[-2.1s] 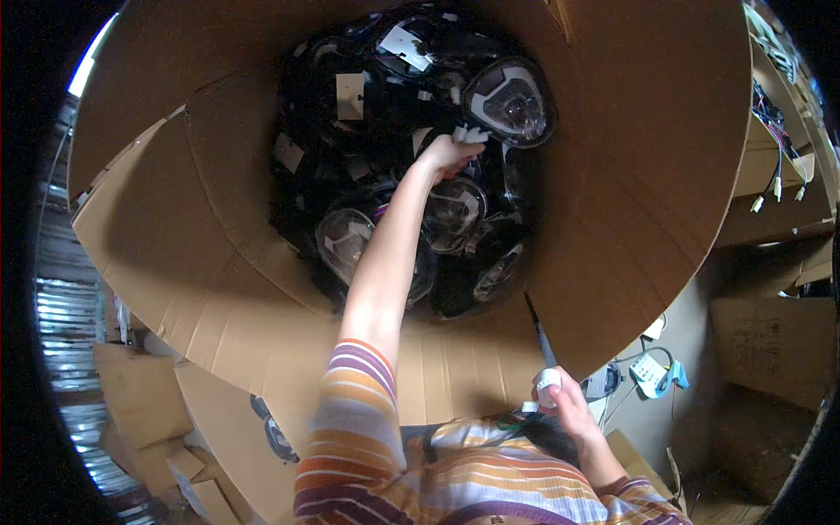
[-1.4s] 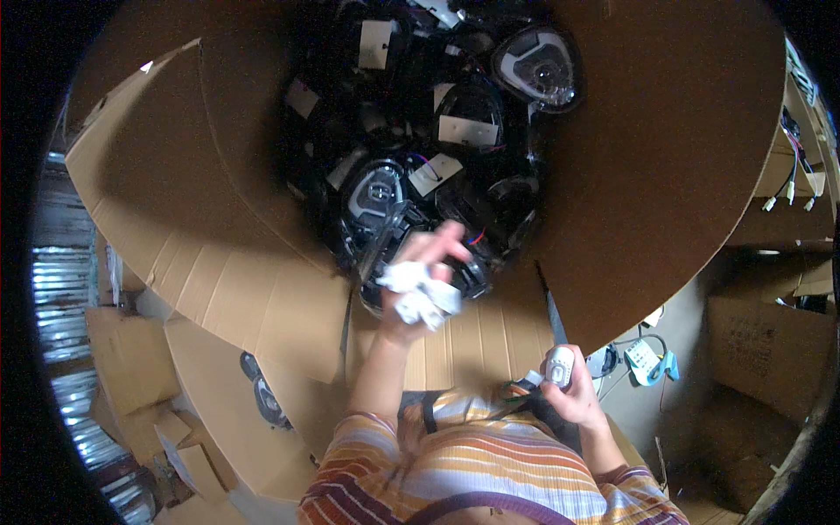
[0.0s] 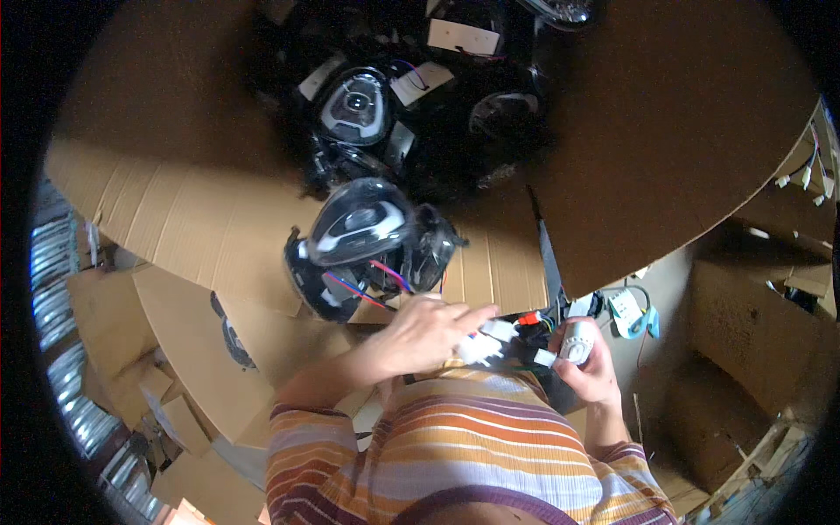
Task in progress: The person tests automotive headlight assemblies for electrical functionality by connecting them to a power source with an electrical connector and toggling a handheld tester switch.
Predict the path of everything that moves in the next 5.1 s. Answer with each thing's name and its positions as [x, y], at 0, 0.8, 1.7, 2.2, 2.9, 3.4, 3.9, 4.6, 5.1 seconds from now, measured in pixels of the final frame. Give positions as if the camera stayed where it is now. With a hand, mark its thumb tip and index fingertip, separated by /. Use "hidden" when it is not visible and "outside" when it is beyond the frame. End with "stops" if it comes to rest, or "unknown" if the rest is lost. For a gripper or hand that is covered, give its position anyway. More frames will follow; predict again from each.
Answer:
white handheld tester switch: [576, 341] [574, 320] [571, 317] [583, 312] [570, 313] [554, 315] [549, 319] [570, 337] [607, 349]
bunch of black wired headlights: [367, 249] [414, 211] [395, 235] [437, 213] [440, 208] [424, 207] [331, 239] [386, 238] [461, 233]
left hand: [467, 335]/[491, 305] [492, 317]/[525, 291] [493, 317]/[512, 289] [397, 70]/[406, 76] [416, 71]/[416, 73] [385, 116]/[377, 98] [272, 316]/[252, 245] [448, 375]/[464, 347] [514, 359]/[522, 365]
right hand: [558, 363]/[564, 329] [550, 339]/[560, 306] [580, 320]/[561, 303] [592, 314]/[572, 298] [579, 316]/[559, 302] [542, 332]/[542, 308] [534, 338]/[539, 309] [552, 357]/[560, 324] [584, 376]/[594, 329]

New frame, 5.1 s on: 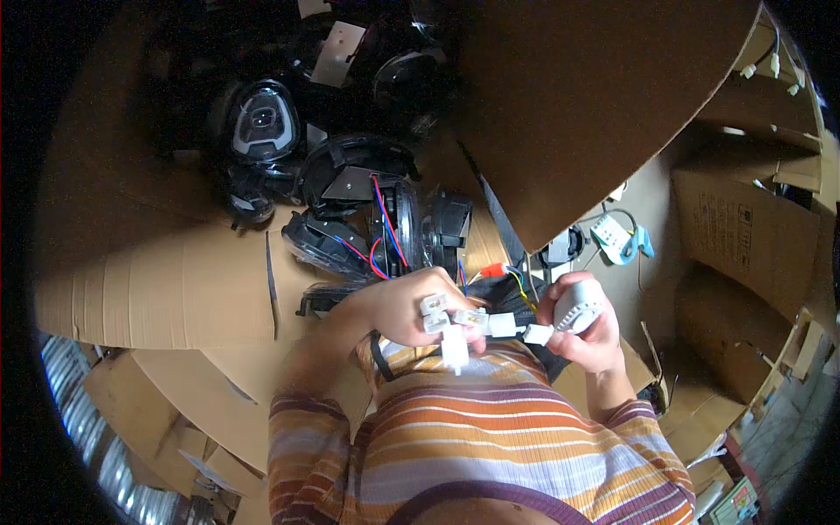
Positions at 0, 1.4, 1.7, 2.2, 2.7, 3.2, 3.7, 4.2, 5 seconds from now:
white handheld tester switch: [576, 307] [581, 307] [589, 295] [566, 292] [563, 297] [549, 298] [529, 298] [508, 308] [516, 304]
bunch of black wired headlights: [374, 223] [375, 237] [333, 233] [341, 202] [345, 176] [353, 184] [341, 195] [309, 215] [247, 310]
left hand: [467, 342]/[480, 346] [497, 354]/[511, 343] [397, 349]/[411, 308] [366, 49]/[359, 33] [370, 51]/[355, 37] [380, 70]/[363, 52] [291, 172]/[289, 162] [277, 218]/[268, 204] [277, 386]/[267, 369]
right hand: [555, 342]/[555, 287] [588, 316]/[573, 287] [598, 306]/[576, 277] [567, 301]/[549, 279] [563, 305]/[548, 284] [543, 309]/[533, 288] [524, 311]/[516, 292] [505, 320]/[496, 300] [511, 332]/[502, 297]

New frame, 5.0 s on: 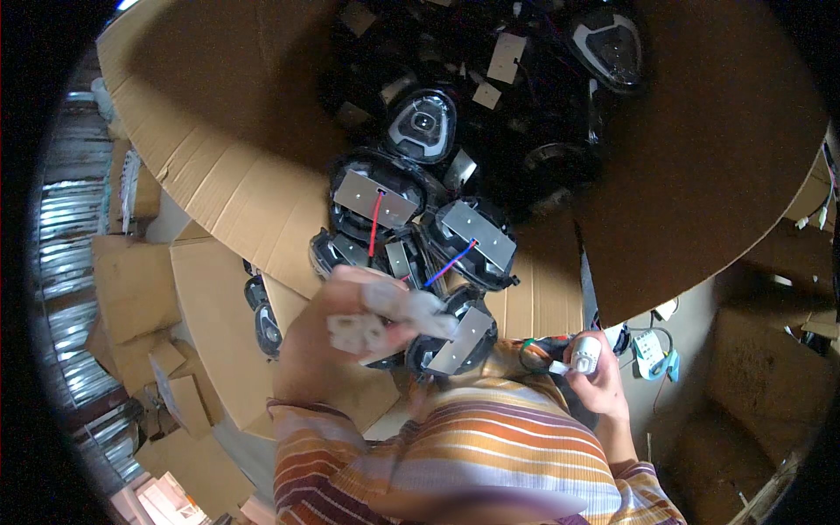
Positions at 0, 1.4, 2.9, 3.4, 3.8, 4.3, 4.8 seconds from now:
white handheld tester switch: [584, 354] [655, 373] [597, 335] [587, 326] [630, 328] [723, 326] [661, 328]
bunch of black wired headlights: [413, 256] [542, 267] [464, 246] [228, 363] [236, 337] [257, 326] [251, 309]
left hand: [403, 331]/[398, 313] [591, 370]/[591, 366] [487, 334]/[485, 324] [101, 427]/[96, 411] [173, 348]/[173, 347] [246, 290]/[236, 288] [231, 286]/[239, 274]
right hand: [571, 376]/[576, 345] [630, 391]/[644, 356] [593, 341]/[600, 337] [581, 336]/[589, 326] [630, 332]/[631, 318] [728, 317]/[726, 318] [680, 322]/[671, 322]

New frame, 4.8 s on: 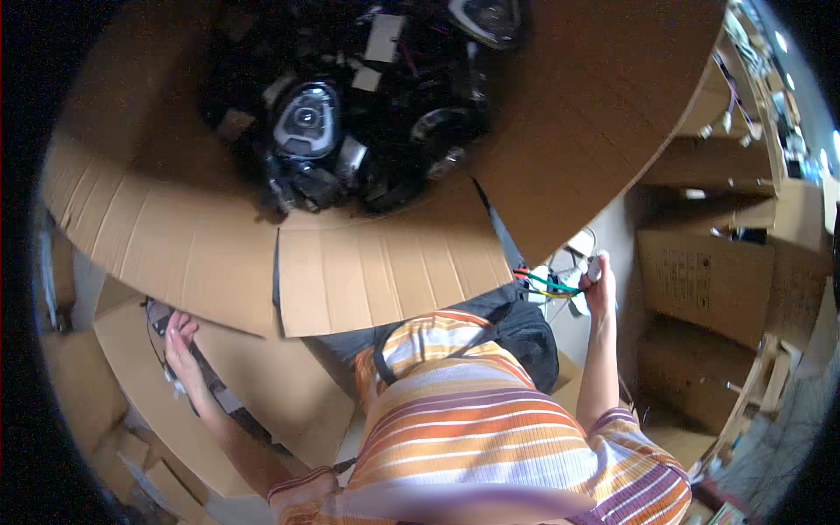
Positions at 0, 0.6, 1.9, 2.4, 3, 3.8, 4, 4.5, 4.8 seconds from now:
white handheld tester switch: [595, 268] [655, 170] [650, 218] [606, 293] [565, 307] [546, 285] [539, 287] [547, 287] [547, 284]
large open cardboard box: [361, 92] [371, 73] [368, 78] [409, 116] stops
black headlight with metal bracket: hidden hidden hidden [332, 181] [428, 183] [427, 245] [428, 240] stops
left hand: [169, 327]/[173, 313] [182, 245]/[181, 248] [187, 304]/[199, 312] [341, 136]/[339, 121] [409, 199]/[429, 158] [479, 298]/[492, 273] [464, 292]/[484, 266] [485, 297]/[497, 269] [485, 300]/[500, 270]
right hand: [612, 258]/[603, 260] [641, 158]/[645, 150] [646, 218]/[647, 205] [604, 297]/[602, 281] [554, 322]/[558, 298] [525, 313]/[524, 280] [518, 312]/[519, 280] [531, 307]/[533, 277] [546, 285]/[538, 274]

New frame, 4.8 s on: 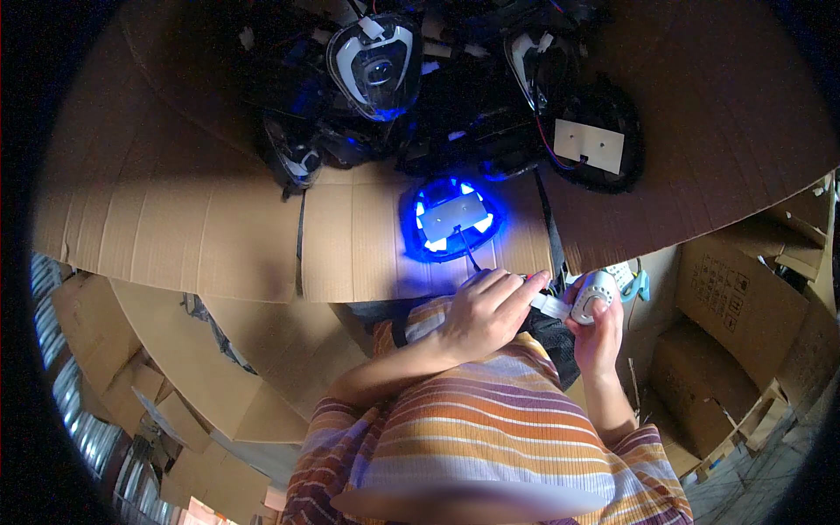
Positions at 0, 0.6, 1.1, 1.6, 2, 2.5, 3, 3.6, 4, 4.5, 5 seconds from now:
white handheld tester switch: [593, 298] [622, 307] [610, 306] [585, 318] [588, 318] [581, 327] [576, 317] [597, 303] [598, 305] [589, 305] [574, 309]
black headlight with metal bracket: [453, 218] [475, 219] [441, 187] [417, 249] [469, 206] [462, 200] [460, 206] [475, 203] [407, 214] [395, 209] [440, 198]
black headlight with metal bracket: [593, 136] [592, 139] [552, 167] [372, 210] [433, 219] [440, 228] [429, 229] [446, 229] [382, 202] [366, 203] [431, 182]
black headlight with clear lens: [541, 68] [541, 68] [541, 68] [541, 68] [541, 68] [541, 68] [541, 68] [541, 68] [541, 68] [541, 68] [562, 108]
left hand: [519, 302]/[543, 273] [544, 118]/[532, 124] [450, 196]/[448, 161] [462, 304]/[483, 261] [462, 315]/[495, 279] [462, 315]/[495, 280] [475, 335]/[499, 299] [433, 328]/[438, 292] [466, 146]/[464, 132] [454, 133]/[449, 125] [500, 193]/[516, 187]
right hand: [593, 301]/[585, 281] [595, 320]/[611, 288] [586, 321]/[602, 288] [558, 345]/[567, 302] [558, 351]/[564, 302] [556, 357]/[562, 305] [565, 339]/[563, 301] [604, 309]/[581, 288] [607, 316]/[584, 292] [585, 317]/[574, 293] [560, 326]/[561, 294]

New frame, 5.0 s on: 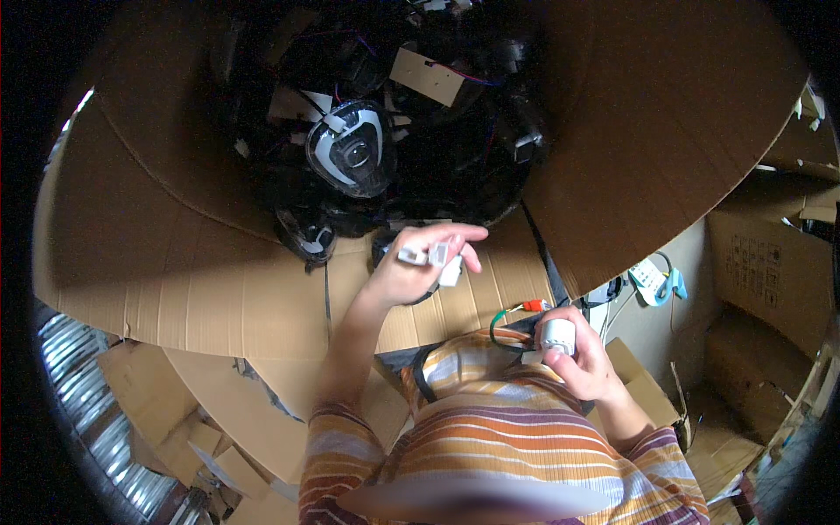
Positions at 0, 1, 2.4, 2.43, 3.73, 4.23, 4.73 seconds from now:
white handheld tester switch: [558, 339] [575, 308] [640, 295] [642, 294] [579, 316] stops
black headlight with metal bracket: [413, 262] [423, 242] [478, 309] [492, 330] [400, 241] [407, 272] [409, 272]
black headlight with metal bracket: [394, 256] [410, 265] [500, 280] [501, 286] [432, 223] [457, 257] [455, 256]
black headlight with clear lens: [505, 151] [497, 229] [552, 234] [549, 233] [430, 151] [417, 198] [415, 198]
black headlight with metal bracket: [427, 79] [427, 79] [427, 79] [427, 79] [513, 182] [511, 218] [495, 189]
left hand: [464, 248]/[483, 237] [496, 318]/[497, 318] [451, 351]/[485, 329] [442, 301]/[480, 296] [423, 192]/[428, 171] [488, 330]/[508, 305] [500, 312]/[514, 289]
right hand: [545, 357]/[543, 326] [554, 332]/[559, 295] [648, 291]/[625, 275] [654, 291]/[630, 273] [567, 336]/[566, 309] [559, 346]/[565, 308] [558, 347]/[564, 309]

